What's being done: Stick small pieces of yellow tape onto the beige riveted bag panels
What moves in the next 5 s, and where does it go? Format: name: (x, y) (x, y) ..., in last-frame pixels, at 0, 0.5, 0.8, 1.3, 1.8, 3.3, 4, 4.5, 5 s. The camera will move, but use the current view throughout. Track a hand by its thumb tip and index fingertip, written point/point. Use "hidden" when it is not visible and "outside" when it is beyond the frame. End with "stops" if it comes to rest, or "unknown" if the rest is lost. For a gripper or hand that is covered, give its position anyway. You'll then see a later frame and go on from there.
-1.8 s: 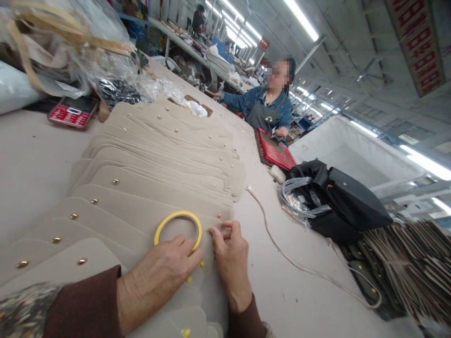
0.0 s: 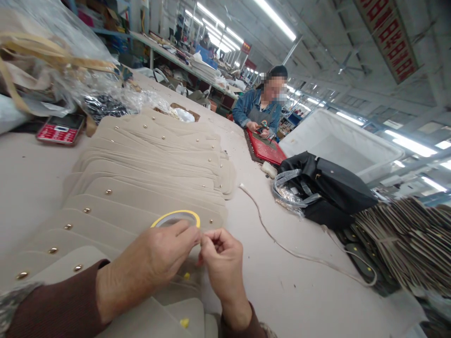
yellow tape roll: (176, 229) (173, 216) (167, 225) (166, 231) (171, 231) (162, 236) (164, 237) (174, 239) (173, 248)
left hand: (185, 238)/(190, 253) (179, 231)/(183, 238) (170, 243)/(178, 249) (169, 248)/(176, 257) (187, 245)/(202, 225) (167, 252)/(176, 263) (173, 254)/(177, 266) (182, 252)/(185, 263) (186, 263)/(204, 256)
right hand: (206, 235)/(201, 243) (211, 222)/(207, 226) (214, 220)/(216, 217) (212, 220)/(206, 225) (204, 244)/(198, 238) (208, 258)/(204, 266) (211, 259)/(205, 265) (208, 262)/(196, 266) (199, 266)/(188, 277)

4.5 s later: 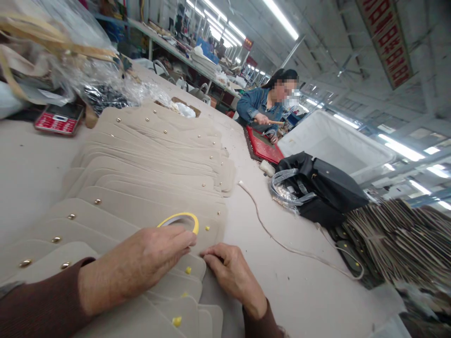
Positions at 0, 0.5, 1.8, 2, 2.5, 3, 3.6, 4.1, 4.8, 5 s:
yellow tape roll: (177, 231) (177, 239) (168, 221) (169, 221) (170, 221) (171, 222) (176, 230) (177, 225) (172, 220) (168, 220)
left hand: (185, 243)/(187, 254) (189, 254)/(206, 248) (181, 235)/(182, 246) (177, 235)/(182, 245) (179, 234)/(181, 245) (185, 237)/(184, 249) (190, 244)/(207, 227) (185, 238)/(188, 252) (175, 236)/(184, 245) (172, 236)/(181, 244)
right hand: (207, 255)/(196, 258) (201, 257)/(190, 266) (215, 236)/(213, 240) (214, 238)/(210, 243) (217, 239)/(214, 245) (210, 243)/(206, 250) (202, 245)/(192, 248) (199, 238)/(196, 244) (209, 220)/(205, 226) (209, 220)/(214, 217)

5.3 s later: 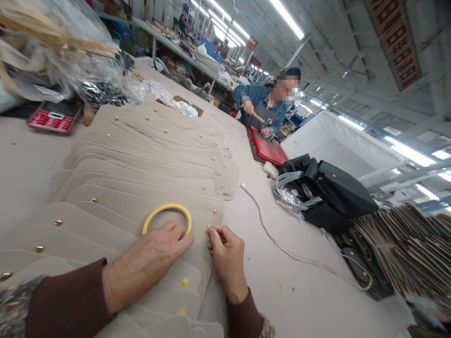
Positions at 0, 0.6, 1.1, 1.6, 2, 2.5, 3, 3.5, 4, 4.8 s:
yellow tape roll: (167, 225) (173, 226) (175, 233) (176, 222) (169, 217) (163, 227) (166, 228) (171, 230) (177, 231) (166, 236)
small yellow tape piece: (209, 227) (202, 247) (202, 247) (202, 247) (202, 247) hidden hidden hidden hidden hidden
small yellow tape piece: hidden hidden hidden (218, 231) (214, 229) (209, 227) stops
small yellow tape piece: hidden hidden hidden hidden hidden hidden hidden hidden (212, 229) (206, 247)
left hand: (170, 243)/(180, 252) (188, 241)/(197, 234) (184, 243)/(195, 254) (187, 236)/(189, 252) (175, 232)/(181, 242) (164, 245)/(174, 257) unknown
right hand: (211, 230)/(207, 234) (206, 245)/(200, 242) (204, 253)/(192, 260) (217, 228)/(215, 234) (210, 227)/(206, 231) (211, 228)/(208, 232) (210, 229)/(207, 224) (203, 251)/(190, 259) (211, 231)/(208, 235) (203, 257)/(203, 264)

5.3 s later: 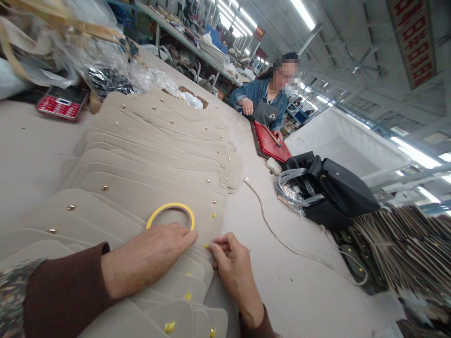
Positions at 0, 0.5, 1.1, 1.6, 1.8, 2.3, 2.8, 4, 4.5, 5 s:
yellow tape roll: (171, 224) (171, 223) (181, 221) (180, 216) (188, 212) (171, 206) (171, 212) (177, 208) (180, 209) (182, 210)
left hand: (174, 242)/(183, 253) (173, 243)/(184, 254) (191, 234)/(211, 227) (187, 229)/(193, 245) (195, 225)/(196, 241) (177, 220)/(181, 230) (172, 231)/(179, 242) (180, 226)/(188, 234) unknown
right hand: (210, 246)/(210, 245) (207, 246)/(205, 257) (206, 239)/(195, 241) (208, 234)/(200, 237) (219, 220)/(216, 224) (219, 213)/(217, 215) (207, 236)/(203, 242) (204, 240)/(197, 246) (202, 240)/(192, 241) (205, 230)/(200, 230)

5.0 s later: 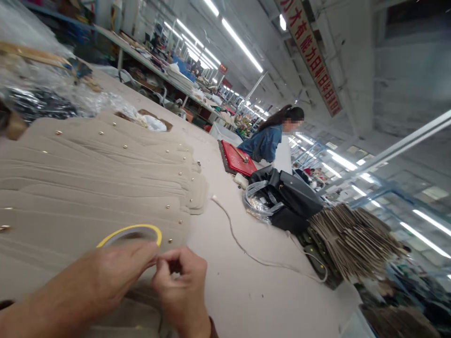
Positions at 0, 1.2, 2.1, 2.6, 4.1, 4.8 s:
yellow tape roll: (130, 246) (118, 250) (117, 254) (117, 253) (119, 240) (116, 248)
small yellow tape piece: hidden (170, 243) hidden hidden (154, 276) hidden
left hand: (132, 260)/(141, 273) (119, 271)/(135, 278) (133, 262)/(156, 250) (122, 267)/(131, 280) (125, 258)/(137, 263) (131, 258)/(148, 256)
right hand: (159, 265)/(153, 267) (171, 247)/(167, 251) (151, 266)/(140, 264) (154, 269)/(140, 275) (169, 235)/(168, 239) (166, 240)/(160, 236)

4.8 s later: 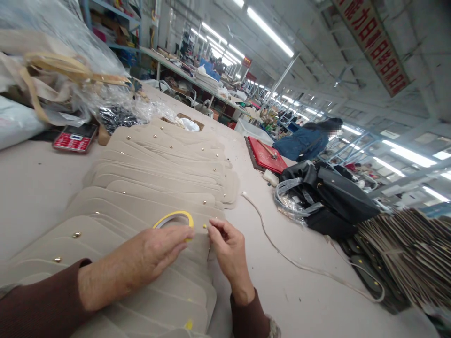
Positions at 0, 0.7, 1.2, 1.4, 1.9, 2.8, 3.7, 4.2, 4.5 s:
yellow tape roll: (173, 229) (171, 236) (171, 229) (168, 229) (165, 241) (165, 241) (173, 238) (172, 238) (185, 241)
left hand: (184, 239)/(196, 239) (179, 241)/(180, 257) (177, 243)/(183, 254) (170, 249)/(179, 256) (162, 265)/(176, 271) (164, 262)/(174, 271) (179, 256)/(207, 236) (179, 253)/(186, 262) (191, 253)/(193, 272)
right hand: (208, 228)/(203, 224) (199, 249)/(191, 253) (206, 235)/(208, 240) (204, 234)/(207, 242) (196, 260)/(197, 269) (200, 258)/(198, 261) (204, 255)/(196, 251) (203, 260)/(191, 264) (211, 243)/(209, 248)

